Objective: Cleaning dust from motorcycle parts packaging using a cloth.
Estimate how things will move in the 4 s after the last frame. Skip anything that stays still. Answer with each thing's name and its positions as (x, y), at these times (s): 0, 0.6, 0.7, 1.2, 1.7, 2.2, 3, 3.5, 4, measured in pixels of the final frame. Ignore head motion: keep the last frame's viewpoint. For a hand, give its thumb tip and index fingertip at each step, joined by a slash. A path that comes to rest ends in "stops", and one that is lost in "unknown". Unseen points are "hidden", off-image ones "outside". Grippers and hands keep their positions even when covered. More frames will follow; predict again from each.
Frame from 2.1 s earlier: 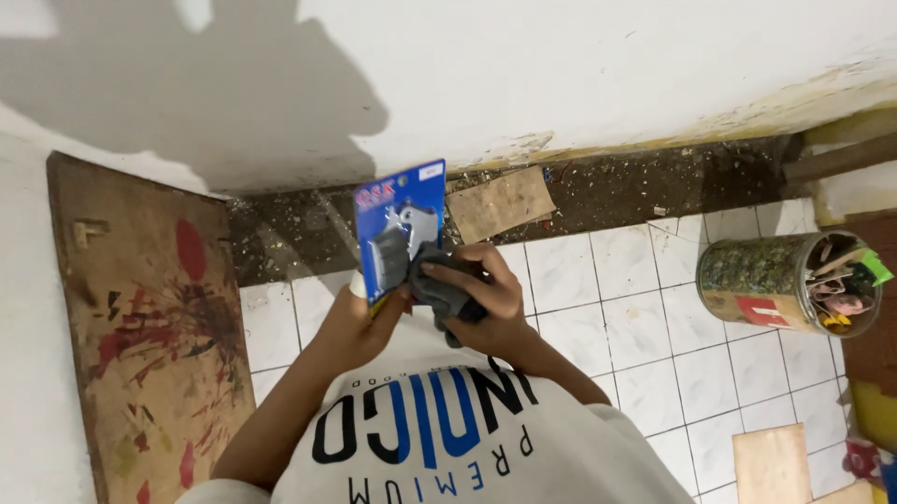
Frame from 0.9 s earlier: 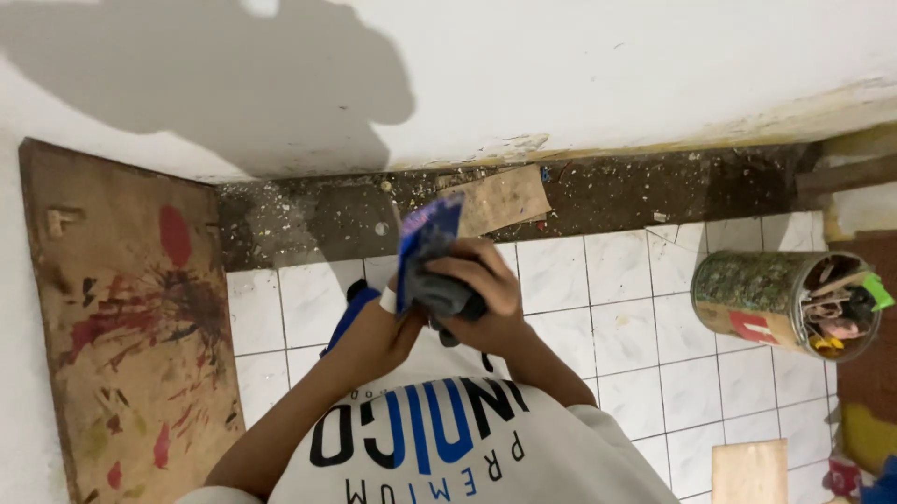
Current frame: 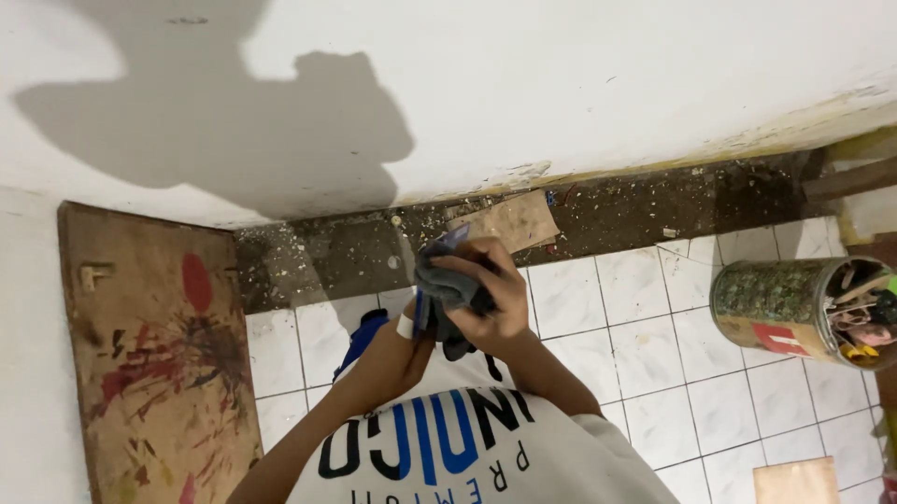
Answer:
blue brake pad blister package: (428, 273) (431, 275) (429, 292) (419, 277) (419, 273) (418, 280) (405, 260) (395, 274) (407, 284)
dark gray cloth: (451, 284) (457, 305) (464, 288) (448, 303) (439, 316) (452, 297) (427, 308) (457, 278) (462, 265)
left hand: (426, 327)/(434, 283) (420, 327)/(434, 291) (422, 330)/(434, 294) (408, 332)/(418, 288) (411, 334)/(418, 293) (412, 336)/(422, 290) (395, 323)/(399, 280) (398, 317)/(406, 306) (403, 328)/(411, 306)
right hand: (435, 292)/(433, 264) (442, 318)/(437, 278) (447, 292)/(444, 266) (428, 320)/(426, 288) (426, 323)/(415, 298) (438, 312)/(431, 271) (418, 307)/(407, 282) (447, 271)/(439, 249) (456, 266)/(448, 243)

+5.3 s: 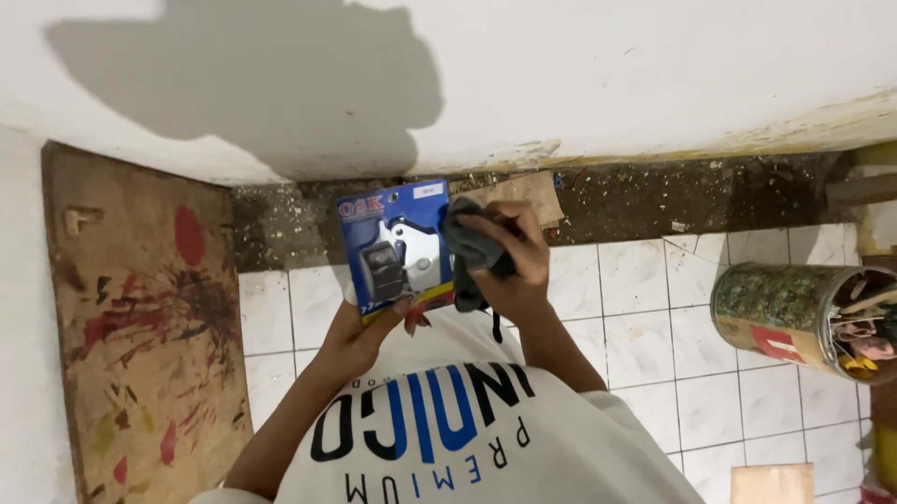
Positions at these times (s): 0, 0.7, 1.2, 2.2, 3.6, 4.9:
blue brake pad blister package: (397, 249) (374, 223) (373, 225) (420, 254) (404, 227) (424, 240)
dark gray cloth: (474, 248) (456, 260) (454, 262) (474, 249) (440, 286) (449, 264)
left hand: (403, 305)/(411, 282) (391, 271)/(403, 261) (386, 271)/(399, 255) (420, 301)/(425, 292) (406, 291)/(417, 271) (425, 310)/(423, 260)
right hand: (466, 243)/(461, 219) (441, 271)/(432, 252) (443, 269)/(433, 252) (464, 254)/(454, 230) (426, 310)/(417, 269) (433, 281)/(429, 244)

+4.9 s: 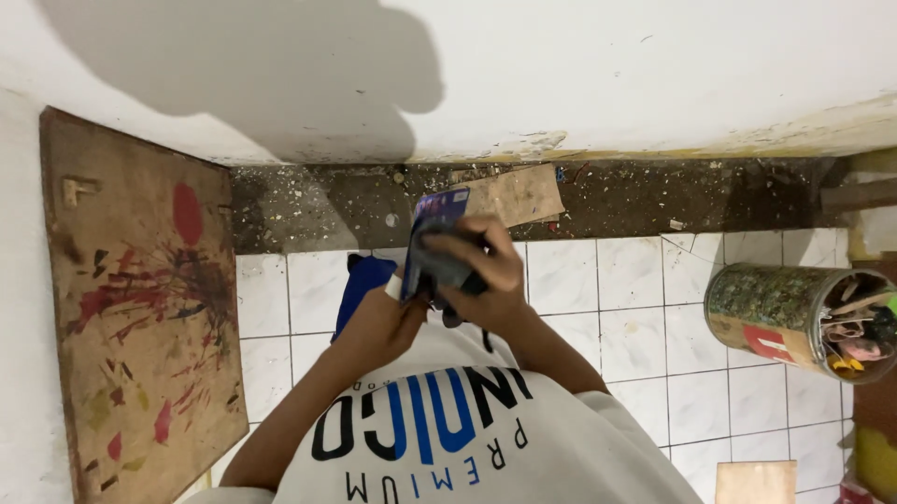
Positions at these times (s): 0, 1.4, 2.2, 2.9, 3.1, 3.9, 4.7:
blue brake pad blister package: (425, 235) (413, 225) (410, 218) (422, 221) (429, 194) (416, 181) (409, 213)
dark gray cloth: (448, 260) (447, 284) (447, 244) (475, 227) (446, 256) (428, 259) (446, 250)
left hand: (423, 306)/(422, 256) (401, 278)/(404, 231) (413, 276)/(417, 242) (414, 273)/(422, 251) (421, 264)/(432, 237) (407, 256)/(419, 234) (402, 267)/(421, 224)
right hand: (432, 277)/(430, 239) (432, 269)/(419, 246) (436, 234)/(433, 205) (475, 205)/(474, 176) (421, 274)/(418, 221) (408, 264)/(405, 220) (446, 250)/(438, 228)

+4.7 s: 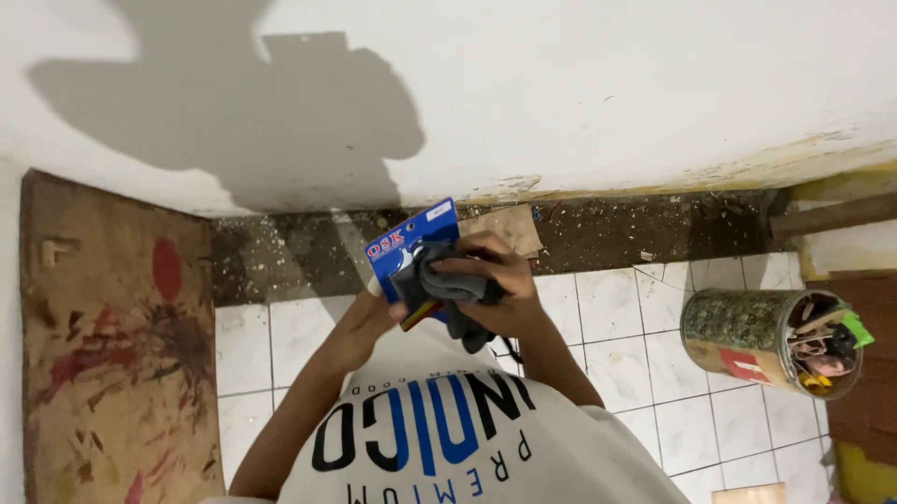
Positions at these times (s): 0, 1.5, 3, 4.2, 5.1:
blue brake pad blister package: (409, 256) (394, 251) (398, 256) (404, 279) (404, 288)
dark gray cloth: (448, 287) (455, 263) (428, 296) (443, 275) (441, 274)
left hand: (406, 307)/(420, 266) (399, 309)/(413, 293) (394, 312)/(410, 295) (399, 300)/(405, 255) (412, 307)/(418, 259)
right hand: (448, 287)/(440, 267) (445, 269)/(450, 235) (419, 317)/(413, 279) (431, 286)/(424, 254) (429, 276)/(426, 246)

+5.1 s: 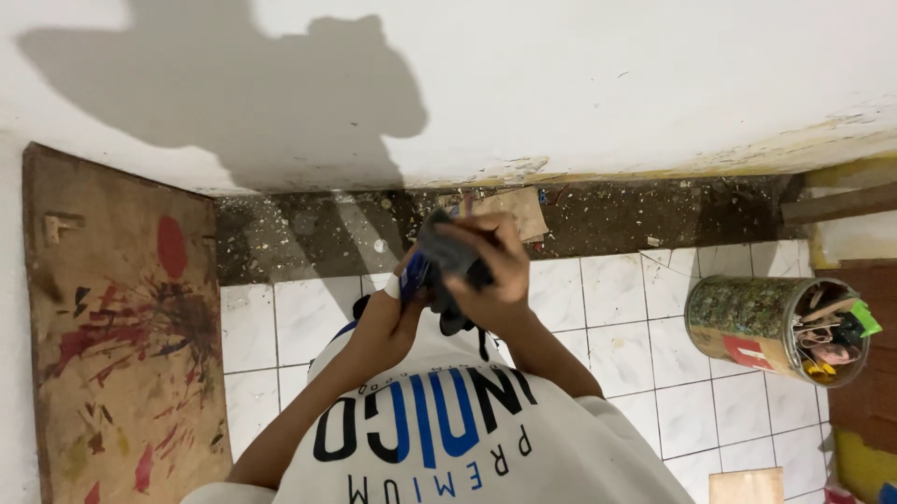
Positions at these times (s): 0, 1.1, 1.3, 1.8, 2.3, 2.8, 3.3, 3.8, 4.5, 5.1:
blue brake pad blister package: (413, 272) (417, 246) (426, 236) (427, 226) (425, 231) (410, 246) (396, 264) (411, 271) (402, 257) (375, 252)
dark gray cloth: (453, 259) (465, 253) (432, 291) (439, 274) (438, 267) (449, 275) (457, 273) (475, 250) (474, 249) (468, 260)
left hand: (421, 291)/(429, 242) (416, 290)/(419, 241) (412, 289)/(407, 228) (406, 287)/(407, 226) (407, 288)/(407, 235) (406, 289)/(387, 224) (410, 292)/(409, 257) (410, 291)/(415, 274) (401, 271)/(413, 261) (366, 258)/(363, 274)
right hand: (440, 260)/(438, 229) (454, 249)/(459, 219) (420, 302)/(410, 277) (428, 276)/(422, 251) (427, 274)/(420, 243) (429, 291)/(428, 252) (444, 271)/(447, 243) (465, 246)/(465, 224) (463, 245)/(459, 222) (457, 264)/(448, 241)

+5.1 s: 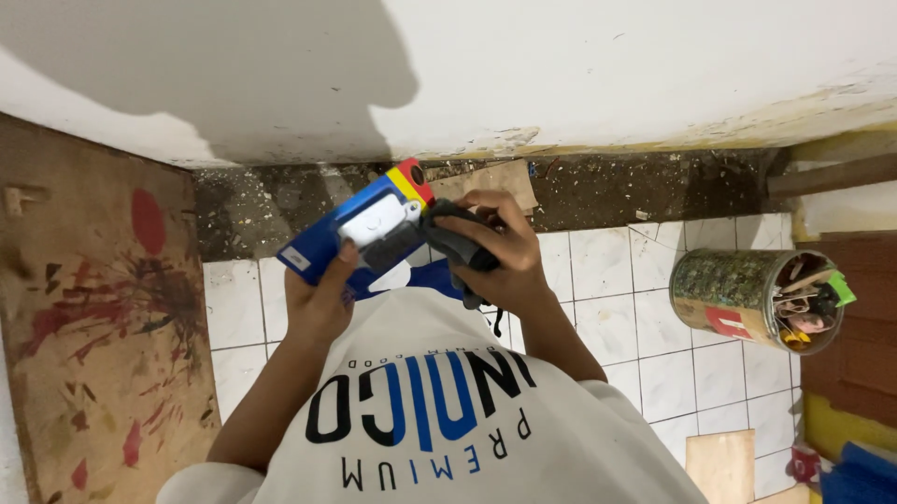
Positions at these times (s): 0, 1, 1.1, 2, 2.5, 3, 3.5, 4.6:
blue brake pad blister package: (362, 231) (380, 238) (381, 236) (381, 234) (375, 231) (374, 231) (376, 236) (370, 216)
dark gray cloth: (460, 239) (466, 232) (465, 231) (472, 222) (456, 226) (454, 229) (457, 228) (504, 215)
left hand: (352, 238)/(350, 255) (371, 247)/(357, 273) (374, 243)/(362, 270) (367, 239)/(351, 270) (364, 232)/(346, 271) (367, 236)/(353, 263) (367, 240)/(358, 269) (357, 220)/(345, 259)
right hand: (448, 244)/(439, 220) (452, 236)/(445, 218) (449, 231)/(443, 217) (457, 223)/(446, 205) (449, 229)/(433, 211) (457, 245)/(428, 218) (463, 247)/(432, 218) (489, 201)/(513, 172)

